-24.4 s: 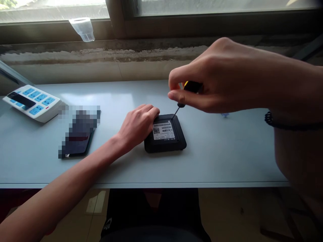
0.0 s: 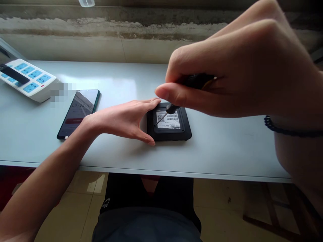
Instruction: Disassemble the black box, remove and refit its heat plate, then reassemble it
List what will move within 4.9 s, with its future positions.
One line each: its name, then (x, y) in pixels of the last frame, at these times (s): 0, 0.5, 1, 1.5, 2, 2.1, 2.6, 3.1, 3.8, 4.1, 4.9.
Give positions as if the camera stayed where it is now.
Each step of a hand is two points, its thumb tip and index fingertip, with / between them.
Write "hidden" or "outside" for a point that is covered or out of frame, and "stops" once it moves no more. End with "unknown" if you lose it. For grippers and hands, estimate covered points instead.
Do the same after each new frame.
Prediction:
black and yellow screwdriver: (183, 93) (160, 100) (167, 94) (164, 97) (164, 98) (164, 100) (165, 96) (164, 102) (164, 96) (168, 101) (163, 95)
left hand: (156, 144)/(164, 106) (157, 145)/(170, 109) (156, 142)/(164, 118) (158, 143)/(164, 120) (162, 145)/(160, 118) (160, 143)/(161, 118) (158, 142)/(163, 116) (158, 142)/(163, 121) (159, 142)/(162, 117) (160, 143)/(164, 119) (159, 143)/(163, 115)

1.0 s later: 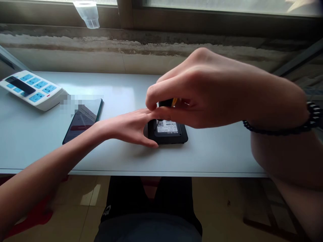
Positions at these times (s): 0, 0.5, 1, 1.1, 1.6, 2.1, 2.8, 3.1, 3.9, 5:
black and yellow screwdriver: (167, 105) (164, 107) (164, 108) (164, 110) (165, 107) (164, 112) (164, 107) (168, 110) (163, 105) (164, 110)
right hand: (149, 111)/(165, 115) (154, 110)/(161, 111) (159, 110)/(158, 109) (158, 113)/(156, 112) (156, 107)/(162, 111) (157, 109)/(169, 116) (160, 112)/(165, 114) (154, 108)/(177, 113) (152, 107)/(160, 108) (159, 112)/(161, 118)

